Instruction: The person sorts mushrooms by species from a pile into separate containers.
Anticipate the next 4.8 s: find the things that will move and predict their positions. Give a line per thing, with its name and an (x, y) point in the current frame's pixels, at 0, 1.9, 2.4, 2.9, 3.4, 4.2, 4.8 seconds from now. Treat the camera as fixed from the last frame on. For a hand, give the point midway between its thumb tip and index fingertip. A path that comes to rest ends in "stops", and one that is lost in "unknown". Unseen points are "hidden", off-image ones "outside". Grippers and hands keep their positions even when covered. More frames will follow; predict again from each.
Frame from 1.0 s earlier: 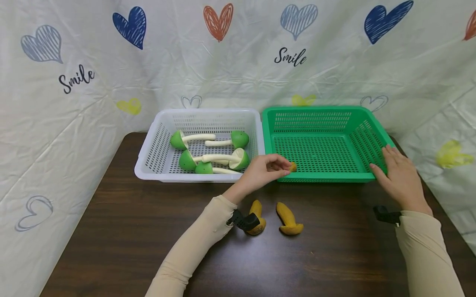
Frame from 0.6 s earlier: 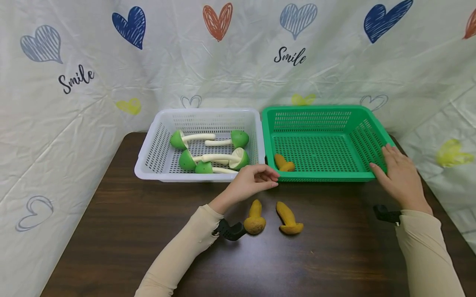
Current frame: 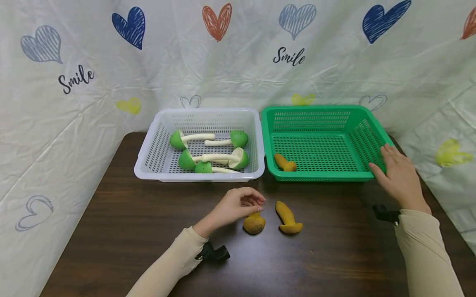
left hand: (270, 206) (260, 224) (261, 225) (261, 225) stops

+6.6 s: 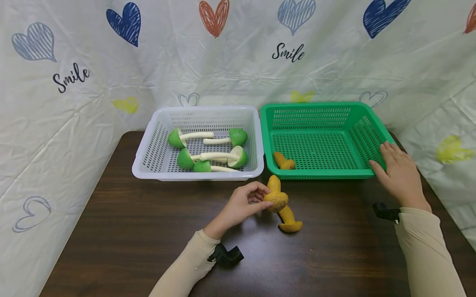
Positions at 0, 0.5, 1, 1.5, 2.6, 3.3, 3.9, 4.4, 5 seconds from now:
yellow-brown mushroom with a round cap: (276, 195) (279, 191) (283, 177) (283, 168) (289, 157) (289, 155) hidden hidden (280, 158)
left hand: (277, 200) (280, 196) (284, 182) (284, 173) (294, 161) (295, 157) (293, 158) (294, 165) (298, 182)

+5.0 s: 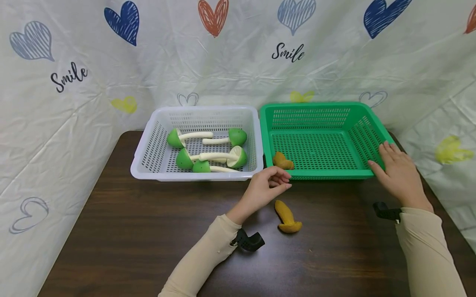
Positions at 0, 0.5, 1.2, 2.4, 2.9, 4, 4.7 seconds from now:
left hand: (297, 183) (296, 194) (296, 217) (299, 229) (298, 229) (297, 230) (298, 226)

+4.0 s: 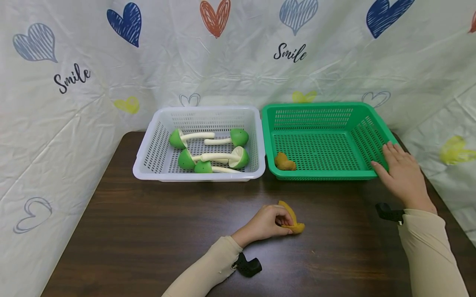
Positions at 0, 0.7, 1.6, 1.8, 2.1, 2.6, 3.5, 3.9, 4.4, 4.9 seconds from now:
yellow-brown mushroom with a curved stem: (292, 219) (294, 217) (294, 214) (294, 214) (293, 213) (296, 215) (296, 204) (299, 192) (305, 187) (309, 168)
left hand: (299, 231) (300, 227) (300, 224) (300, 224) (298, 221) (298, 219) (297, 207) (299, 196) (305, 190) (311, 171)

